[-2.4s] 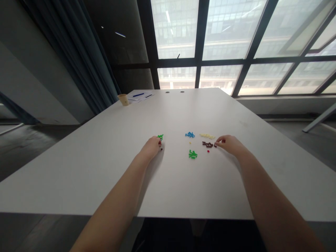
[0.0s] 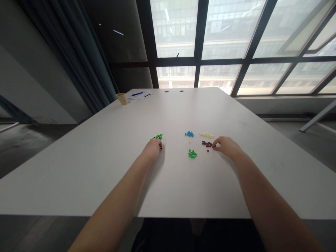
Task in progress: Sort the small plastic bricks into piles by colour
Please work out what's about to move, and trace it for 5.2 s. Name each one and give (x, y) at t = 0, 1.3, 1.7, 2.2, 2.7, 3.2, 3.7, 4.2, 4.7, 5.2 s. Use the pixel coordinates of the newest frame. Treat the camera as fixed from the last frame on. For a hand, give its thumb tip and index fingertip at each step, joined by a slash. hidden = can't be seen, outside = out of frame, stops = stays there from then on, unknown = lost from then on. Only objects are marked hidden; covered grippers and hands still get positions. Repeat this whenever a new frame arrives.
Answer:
small red brick: (208, 150) (208, 150) (208, 150) (208, 150) (208, 150) (208, 150) (208, 150) (207, 151) (212, 157) (212, 157)
small brown brick: hidden (179, 147) (180, 148) (181, 149) (193, 143) (214, 148) (213, 147) hidden hidden hidden
left hand: (159, 150)/(162, 149) (179, 148)/(179, 141) (180, 149)/(180, 142) (181, 150)/(182, 143) (180, 149)/(180, 144) (167, 147)/(168, 145) (162, 150)/(164, 149) (161, 148)/(164, 147) (164, 148)/(167, 146) (179, 148)/(180, 145)
right hand: (214, 148)/(212, 147) (212, 141)/(212, 142) (209, 140)/(209, 142) (188, 152)/(184, 147) (195, 145)/(192, 142) (214, 150)/(215, 149) (215, 147)/(217, 147) (208, 148)/(209, 149) (210, 149)/(213, 152) (208, 142)/(209, 146)

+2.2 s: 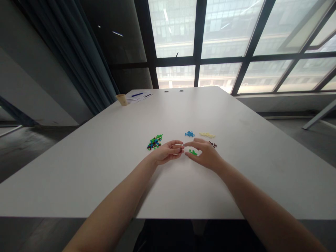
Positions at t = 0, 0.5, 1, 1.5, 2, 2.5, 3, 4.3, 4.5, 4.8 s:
small red brick: (209, 151) (209, 151) (209, 151) (209, 151) (208, 151) (213, 156) stops
small brown brick: (182, 149) (194, 143) (215, 147) (214, 146) hidden hidden hidden hidden hidden hidden
left hand: (181, 151)/(182, 144) (180, 149)/(180, 144) (168, 147)/(168, 145) (163, 150)/(164, 149) (161, 148)/(165, 147) (165, 148)/(167, 147) (180, 148)/(180, 145) (166, 146)/(167, 142) (160, 148)/(161, 143) (159, 147)/(162, 145)
right hand: (188, 152)/(184, 147) (195, 145)/(193, 142) (215, 150)/(216, 149) (216, 147)/(218, 147) (209, 148)/(210, 149) (211, 149)/(215, 152) (209, 142)/(210, 146) (216, 138)/(216, 138) (219, 143)/(217, 143) (218, 142)/(217, 141)

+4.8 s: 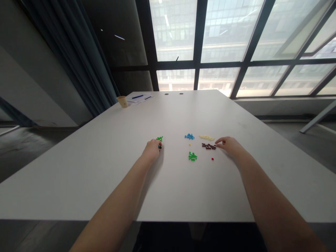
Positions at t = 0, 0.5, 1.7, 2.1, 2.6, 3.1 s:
small blue brick: hidden hidden hidden (173, 144) (180, 150) (183, 154)
left hand: (159, 149)/(162, 147) (158, 147)/(162, 148) (157, 148)/(162, 147) (173, 148)/(173, 144) (181, 153)/(180, 143) (183, 155)/(185, 144)
right hand: (217, 144)/(216, 144) (218, 140)/(217, 141) (216, 141)/(216, 142) (216, 140)/(216, 142) (214, 140)/(214, 142) (185, 155)/(181, 155)

